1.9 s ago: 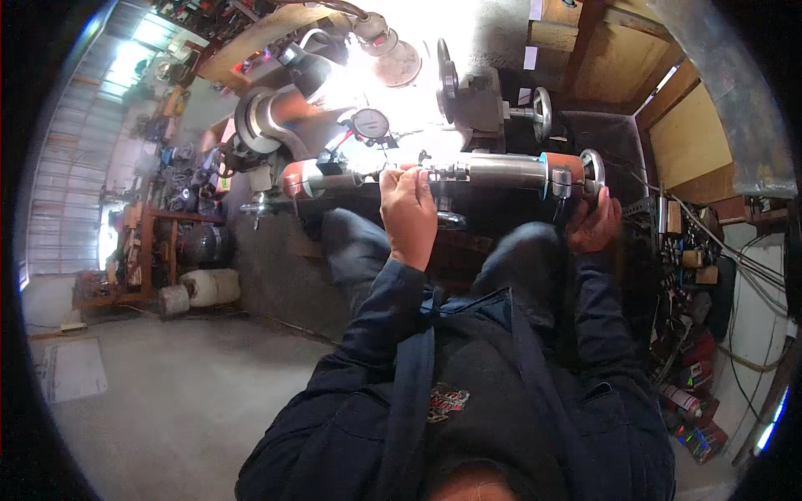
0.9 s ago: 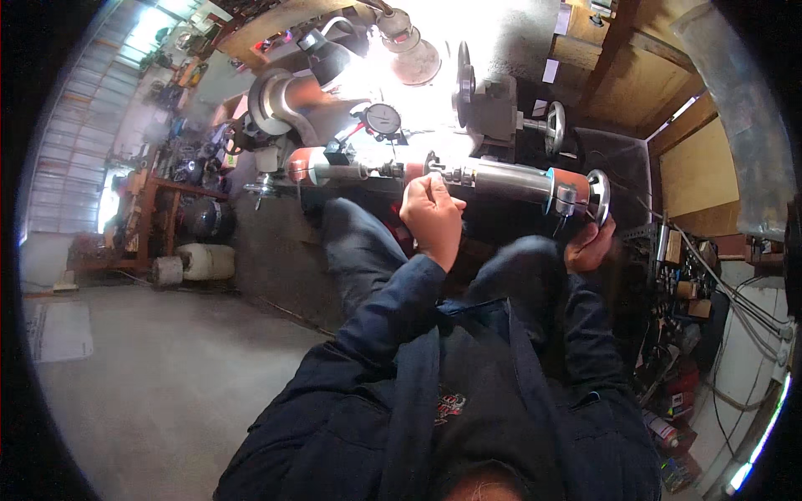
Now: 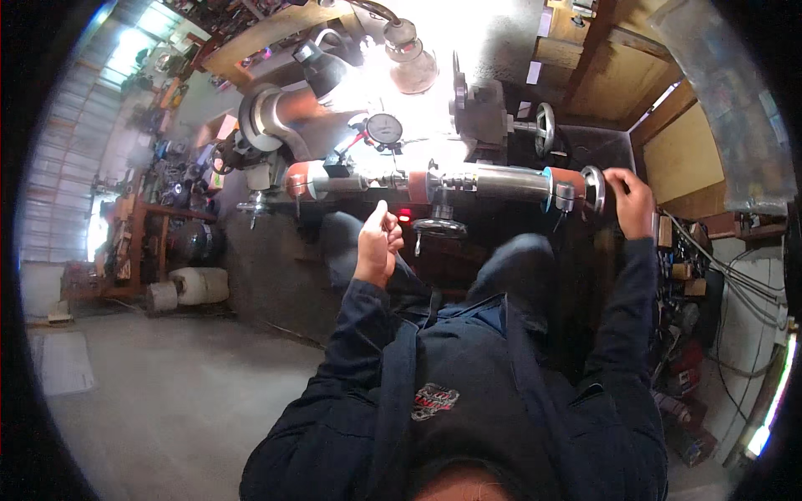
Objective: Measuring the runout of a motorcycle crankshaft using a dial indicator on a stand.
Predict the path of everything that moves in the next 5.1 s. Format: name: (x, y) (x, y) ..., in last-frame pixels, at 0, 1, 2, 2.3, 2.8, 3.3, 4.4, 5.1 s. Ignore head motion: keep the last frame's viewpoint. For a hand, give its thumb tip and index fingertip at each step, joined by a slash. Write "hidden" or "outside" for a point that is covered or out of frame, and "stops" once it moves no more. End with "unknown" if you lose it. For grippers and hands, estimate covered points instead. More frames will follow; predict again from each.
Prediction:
small blue and black flashlight: hidden hidden (354, 210) (349, 196) (346, 190) (347, 188) (363, 186) (364, 190)
left hand: (384, 204)/(395, 211) (403, 228)/(404, 236) (354, 214)/(357, 198) (361, 197)/(358, 185) (354, 193)/(345, 180) (358, 188)/(347, 178) (381, 188)/(364, 174) (386, 189)/(368, 173)
right hand: (612, 182)/(609, 179) (647, 318)/(658, 315) (595, 201)/(604, 193) (596, 169)/(601, 164) (596, 169)/(588, 170) (615, 184)/(616, 174) (605, 156)/(586, 150) (601, 178)/(596, 171)

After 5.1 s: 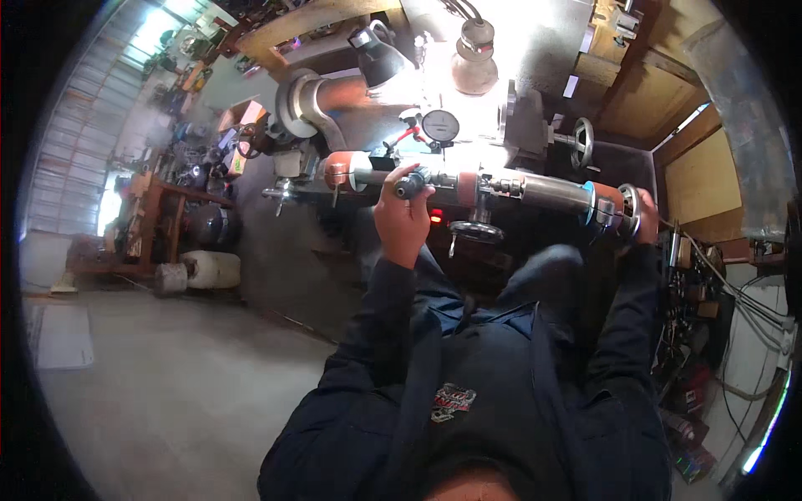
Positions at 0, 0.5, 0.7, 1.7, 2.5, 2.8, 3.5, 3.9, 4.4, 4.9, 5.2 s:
small blue and black flashlight: (410, 185) (398, 188) (400, 186) (400, 185) (410, 183) (426, 183) (408, 198) (435, 213) (556, 280) hidden hidden
thin metal hex key: hidden hidden hidden hidden hidden hidden hidden hidden hidden (470, 290) (472, 241)
left hand: (431, 187)/(415, 169) (417, 189)/(401, 174) (416, 187)/(403, 171) (419, 187)/(404, 172) (428, 185)/(412, 169) (442, 189)/(426, 170) (426, 200)/(407, 184) (451, 217)/(439, 200) (554, 303)/(553, 285) (465, 306)/(472, 309) (455, 203)/(450, 203)
right hand: (631, 196)/(627, 189) (643, 224)/(637, 226) (647, 191)/(640, 197) (651, 202)/(643, 204) (645, 187)/(636, 190) (647, 189)/(638, 193) (627, 220)/(622, 223) (641, 191)/(635, 195) (553, 277)/(559, 259) (678, 344)/(683, 349) (681, 256)/(683, 248)

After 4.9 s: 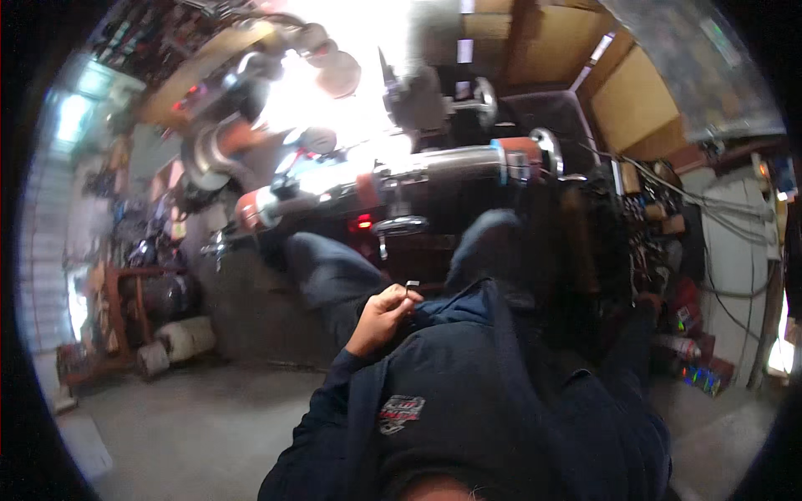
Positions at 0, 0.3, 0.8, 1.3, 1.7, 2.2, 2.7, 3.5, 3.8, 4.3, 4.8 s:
thin metal hex key: (411, 286) (393, 239) (355, 136) (375, 151) (386, 177) (353, 152) (363, 148) (374, 134) (375, 152) (355, 143) (303, 216)
left hand: (411, 303)/(419, 303) (359, 210)/(353, 212) (376, 150)/(369, 150) (382, 160)/(378, 157) (383, 171)/(382, 167) (371, 154)/(363, 152) (373, 153)/(364, 152) (365, 130)/(365, 121) (354, 121)/(366, 121) (338, 116)/(342, 106) (262, 206)/(268, 194)
right hand: (654, 267)/(661, 270) (626, 183)/(627, 174) (552, 165)/(562, 149) (551, 169)/(563, 155) (551, 169)/(563, 154) (544, 145)/(555, 140) (534, 178)/(556, 174) (541, 180)/(548, 177) (536, 178)/(556, 172) (537, 164)/(557, 138) (545, 184)/(552, 172)

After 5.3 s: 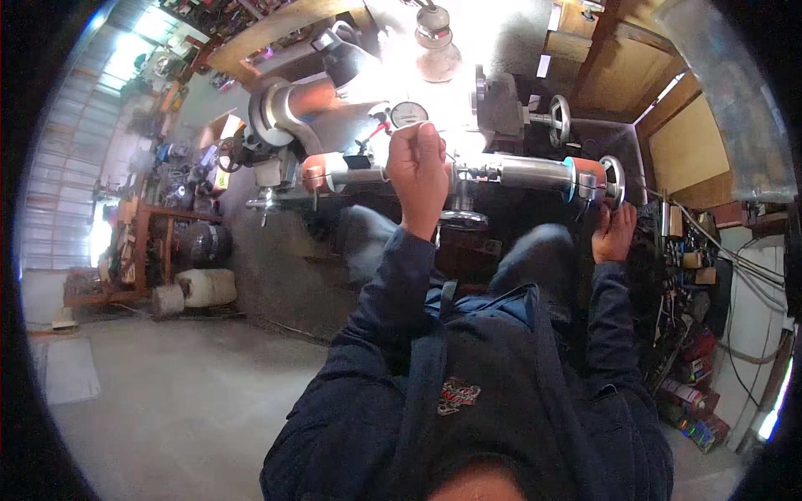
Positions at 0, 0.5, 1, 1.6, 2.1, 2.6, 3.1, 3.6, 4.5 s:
left hand: (426, 129)/(430, 132) (431, 127)/(434, 132) (462, 119)/(458, 129) (460, 114)/(452, 120) (463, 119)/(468, 122) (337, 162)/(354, 162) (325, 173)/(342, 170) (424, 131)/(427, 138) (460, 137)/(464, 142)
right hand: (604, 206)/(613, 203) (601, 206)/(607, 200) (602, 207)/(607, 200) (603, 207)/(612, 200) (602, 207)/(611, 199) (614, 204)/(625, 190) (608, 150)/(613, 158) stops

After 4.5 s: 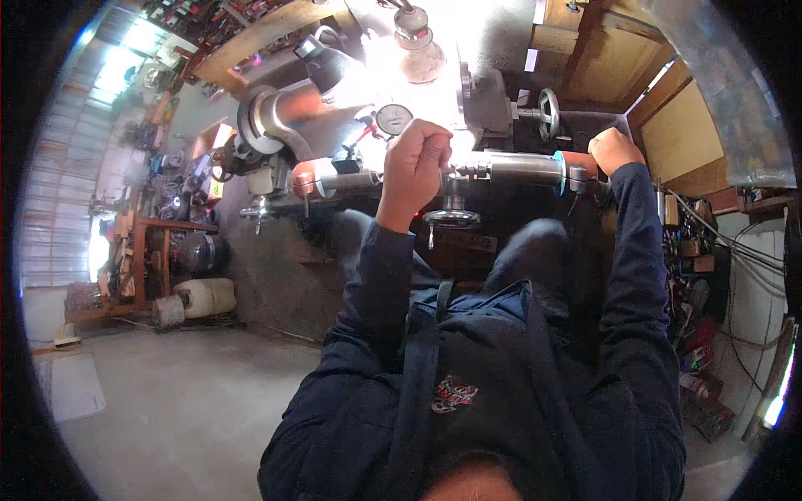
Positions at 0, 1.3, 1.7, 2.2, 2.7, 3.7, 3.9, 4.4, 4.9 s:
thin metal hex key: hidden hidden hidden hidden (383, 157) (397, 155) (398, 156) (400, 158) (376, 145)
left hand: (445, 136)/(450, 141) (447, 127)/(453, 141) (286, 168)/(304, 166) (309, 162)/(324, 166) (344, 139)/(354, 142) (396, 141)/(400, 143) (393, 143)/(387, 130) (385, 145)/(387, 139) (350, 133)/(349, 126)
right hand: (595, 140)/(600, 147) (614, 142)/(608, 145) (603, 161)/(599, 163) (614, 199)/(611, 192) (603, 154)/(607, 142) (607, 164)/(611, 147) (608, 163)/(611, 144) (607, 162)/(611, 144) (626, 180)/(625, 179)

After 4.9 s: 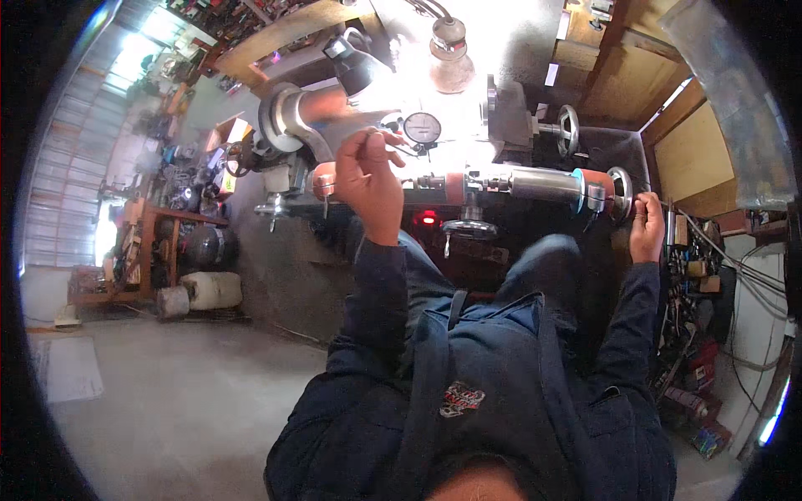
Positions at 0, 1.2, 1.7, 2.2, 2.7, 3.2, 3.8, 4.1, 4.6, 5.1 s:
thin metal hex key: (403, 152) hidden hidden hidden (366, 164) hidden hidden hidden (417, 175) (421, 178)
left hand: (379, 138)/(378, 131) (401, 133)/(404, 138) (414, 129)/(413, 129) (417, 159)/(424, 161) (306, 154)/(318, 159) (395, 225)/(391, 226) (393, 222)/(390, 224) (396, 217)/(393, 216) (422, 172)/(418, 170) (426, 178)/(421, 172)
right hand: (640, 200)/(639, 198) (632, 181)/(617, 173) (634, 181)/(618, 174) (633, 182)/(619, 168) (615, 204)/(612, 192) (637, 199)/(634, 203) (620, 172)/(616, 173) (618, 202)/(612, 196) (627, 195)/(620, 196) (624, 208)/(619, 206)

